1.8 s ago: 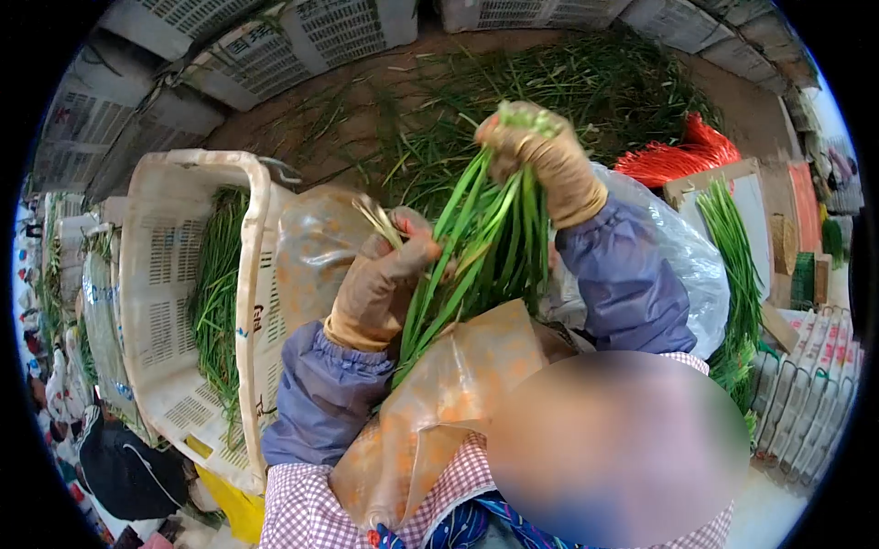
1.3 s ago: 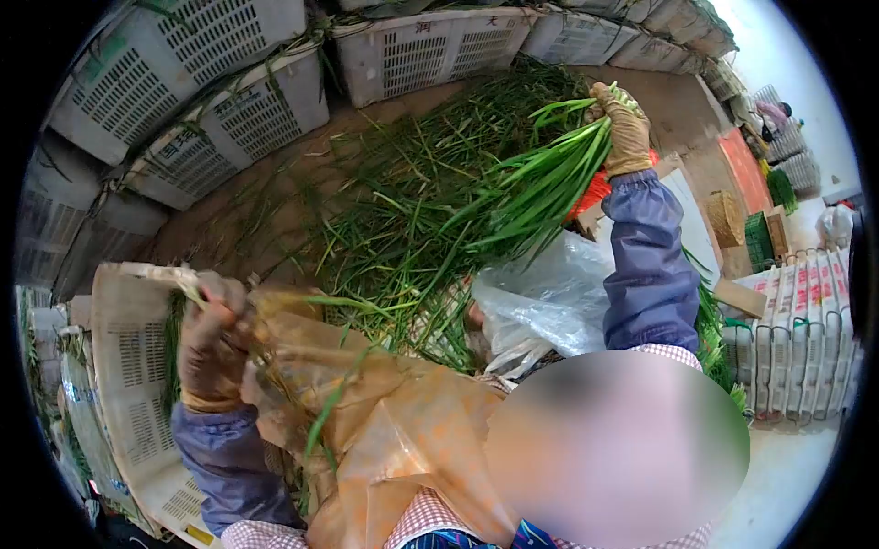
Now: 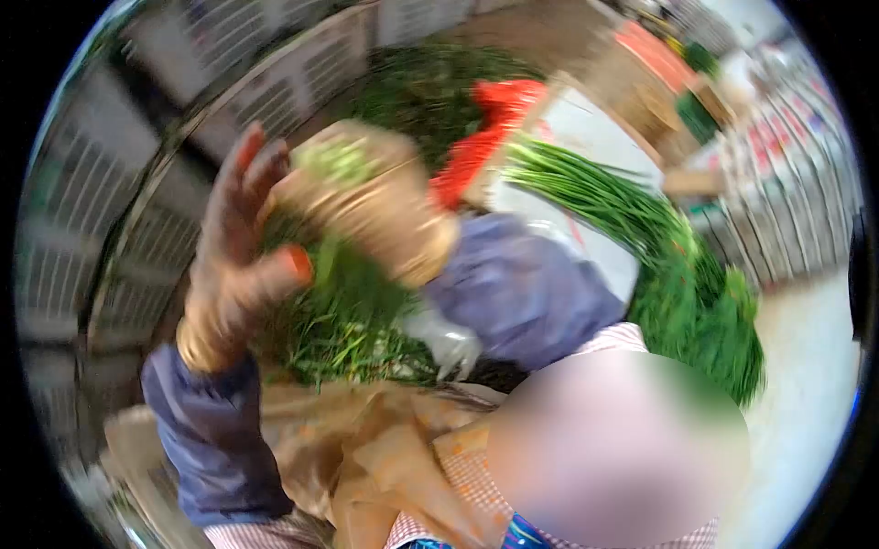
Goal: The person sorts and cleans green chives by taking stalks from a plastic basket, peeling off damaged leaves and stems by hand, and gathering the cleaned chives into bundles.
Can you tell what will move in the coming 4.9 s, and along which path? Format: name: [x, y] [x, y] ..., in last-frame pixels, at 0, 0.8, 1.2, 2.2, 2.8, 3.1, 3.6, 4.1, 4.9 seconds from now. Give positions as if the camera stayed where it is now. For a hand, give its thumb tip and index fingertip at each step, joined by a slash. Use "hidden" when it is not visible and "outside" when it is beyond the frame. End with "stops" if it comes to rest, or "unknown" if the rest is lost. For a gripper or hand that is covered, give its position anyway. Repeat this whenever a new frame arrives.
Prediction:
bunch of cleaned green chives: [346, 254] [529, 203] [559, 170] hidden hidden hidden hidden hidden hidden
left hand: [315, 275]/[268, 149] [506, 56]/[504, 49] [399, 291]/[397, 279] outside outside outside outside stops
right hand: [297, 170]/[309, 176] [608, 264]/[562, 181] [608, 209]/[593, 161] [211, 529]/[212, 525] [227, 540]/[223, 540] outside/[200, 547] outside outside outside

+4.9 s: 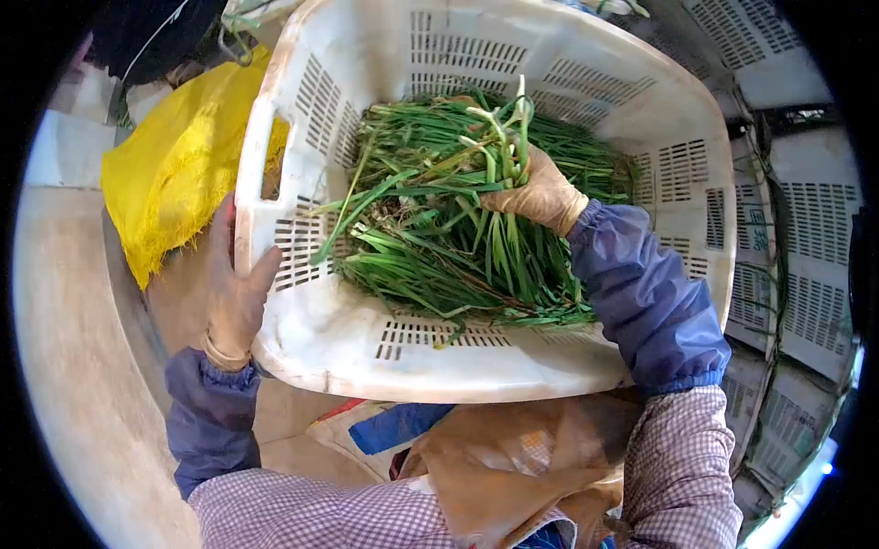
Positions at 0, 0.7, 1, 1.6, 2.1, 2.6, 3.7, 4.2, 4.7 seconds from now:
bunch of untrimmed green chives: [505, 213] [587, 240] [623, 234] [612, 255] [679, 279] [785, 365] [649, 507] [619, 455] [667, 445]
left hand: [281, 251]/[244, 196] [417, 199]/[427, 202] [468, 179]/[461, 148] [591, 266]/[587, 259] [495, 248]/[505, 228] [434, 256]/[438, 240] [646, 537]/[650, 499] [640, 472]/[631, 460] [654, 479]/[650, 463]
right hand: [473, 205]/[471, 136] [603, 181]/[584, 138] [634, 211]/[636, 146] [597, 245]/[600, 178] [705, 245]/[706, 219] unknown

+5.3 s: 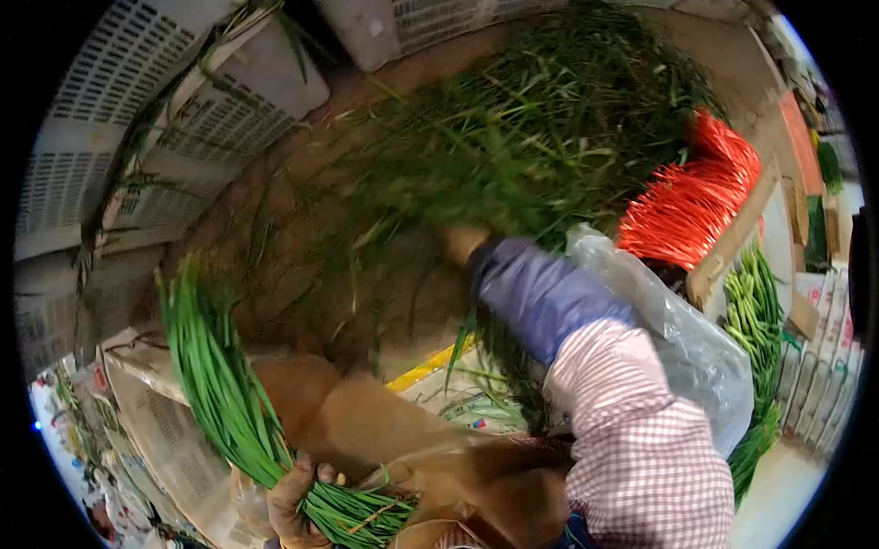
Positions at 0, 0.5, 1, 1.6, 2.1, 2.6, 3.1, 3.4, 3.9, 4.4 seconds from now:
bunch of untrimmed green chives: [240, 419] [229, 376] [220, 362] [270, 328] [279, 341] hidden [374, 264] [247, 269] [406, 539] [426, 520]
pile of discarded chive leaves: [536, 137] [557, 78] [417, 94] [573, 69] [606, 116] stops
left hand: [286, 465]/[291, 453] [284, 442]/[292, 432] [258, 419]/[262, 418] [307, 407]/[321, 408] [298, 420]/[303, 385] [59, 376]/[43, 327] [312, 247]/[301, 226] [166, 416]/[126, 325] outside outside/[415, 514]
right hand: [448, 245]/[441, 230] [449, 131]/[445, 115] [265, 311]/[260, 305] [551, 108]/[550, 95] [403, 268]/[402, 271] [304, 418]/[281, 401] [385, 352]/[378, 357] [338, 339]/[298, 368] [374, 453]/[292, 474] [478, 500]/[403, 470]

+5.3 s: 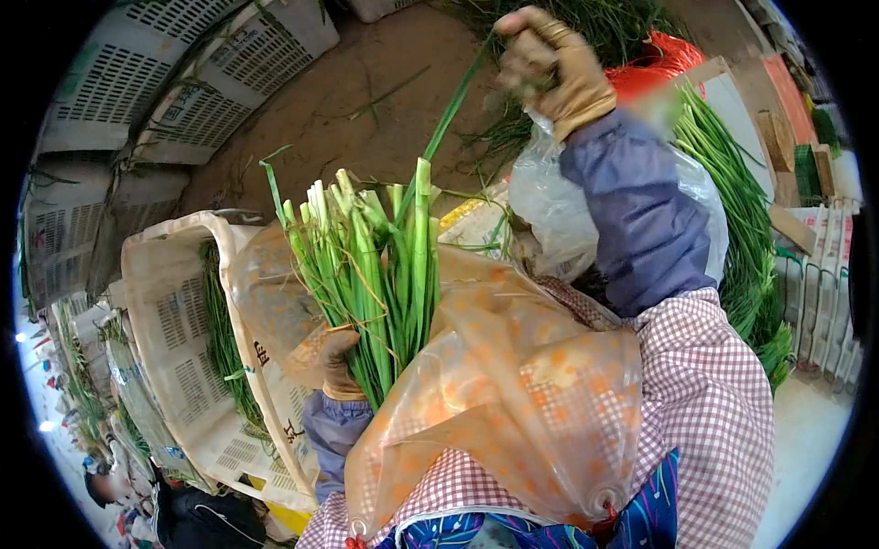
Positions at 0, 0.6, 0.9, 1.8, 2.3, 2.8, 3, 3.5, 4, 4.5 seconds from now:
bunch of untrimmed green chives: [378, 288] [372, 287] [375, 293] [365, 295] [366, 295] [363, 297] [364, 296] [354, 296] [348, 295] [337, 296]
small bunch of cleaned chives: hidden hidden hidden hidden hidden hidden hidden [471, 158] [444, 233] [482, 164]
left hand: [352, 337]/[364, 281] [343, 341]/[361, 288] [344, 343]/[358, 293] [344, 346]/[360, 293] [347, 345]/[362, 292] [347, 343]/[364, 295] [348, 344]/[365, 298] [336, 347]/[347, 293] [316, 341]/[331, 288] [306, 339]/[318, 284]
right hand: [526, 27]/[506, 38] [408, 193]/[411, 184] [422, 176]/[439, 173] [501, 70]/[492, 77] [392, 194]/[411, 198] [419, 182]/[434, 189] [531, 47]/[524, 50] [552, 19]/[521, 28] [399, 240]/[398, 237] [407, 141]/[408, 144]

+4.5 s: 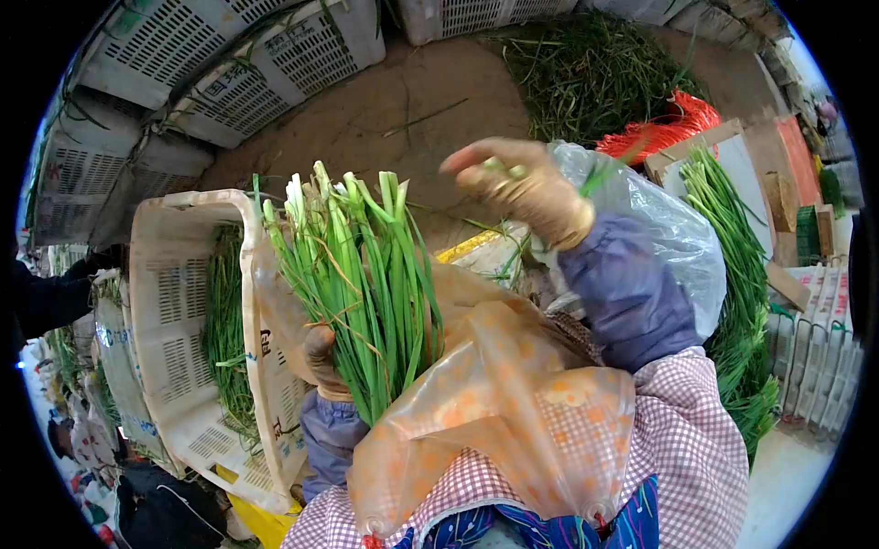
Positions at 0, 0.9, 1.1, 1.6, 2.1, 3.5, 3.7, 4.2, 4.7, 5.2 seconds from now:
bunch of untrimmed green chives: [364, 295] [354, 310] [348, 313] [342, 310] [341, 308] [333, 298] [343, 291] [346, 295] [331, 302] [347, 292]
small bunch of cleaned chives: [529, 192] [476, 241] [496, 189] [483, 248] [531, 143] [507, 131] [458, 241] [510, 185] [480, 225] [480, 186]
left hand: [327, 332]/[345, 281] [308, 332]/[338, 275] [303, 333]/[337, 275] [297, 341]/[333, 280] [298, 348]/[331, 283] [292, 345]/[370, 285] [302, 345]/[358, 279] [305, 339]/[373, 293] [290, 344]/[349, 290] [313, 345]/[374, 288]
right hand: [468, 160]/[465, 163] [447, 201]/[439, 215] [553, 105]/[530, 115] [463, 178]/[451, 190] [513, 93]/[511, 91] [489, 80]/[481, 88] [377, 193]/[384, 196] [453, 127]/[451, 114] [430, 145]/[426, 157] [438, 144]/[435, 147]

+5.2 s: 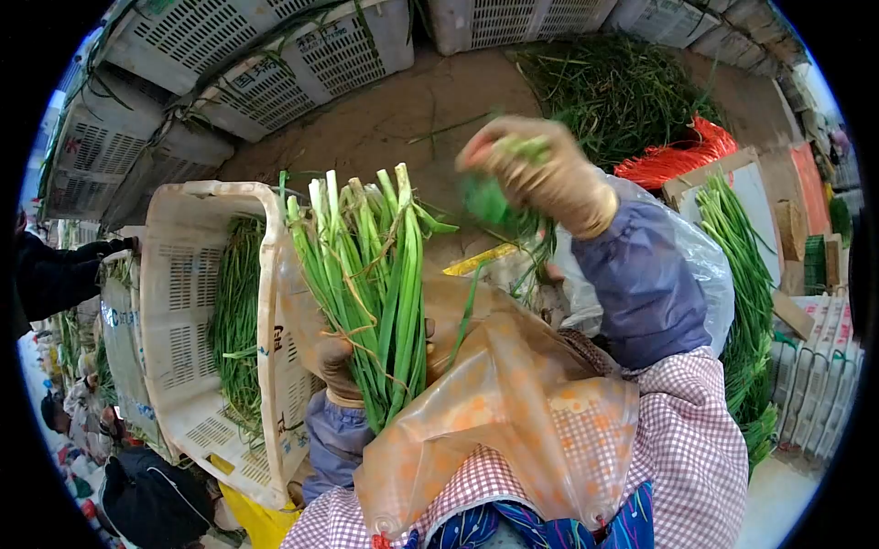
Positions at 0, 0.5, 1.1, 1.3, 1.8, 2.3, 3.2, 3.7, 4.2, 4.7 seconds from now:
bunch of untrimmed green chives: [374, 295] [376, 296] [380, 300] [382, 299] [389, 297] [374, 305] [352, 303] [342, 313] [360, 300] [366, 294]
small bunch of cleaned chives: [515, 203] [545, 153] [522, 161] [531, 209] [516, 253] [559, 170] [516, 245] [508, 252] [514, 216] [606, 115]
left hand: [336, 345]/[399, 293] [357, 347]/[382, 297] [359, 346]/[393, 302] [360, 348]/[396, 305] [349, 342]/[388, 293] [327, 331]/[391, 285] [323, 338]/[368, 285] [298, 350]/[350, 295] [317, 336]/[383, 274] [339, 328]/[394, 274]
right hand: [479, 159]/[473, 161] [495, 124]/[495, 109] [457, 231]/[443, 216] [469, 156]/[464, 146] [449, 197]/[449, 202] [560, 90]/[552, 91] [470, 196]/[467, 200] [459, 207]/[448, 187] [464, 149]/[452, 138] [471, 128]/[471, 100]

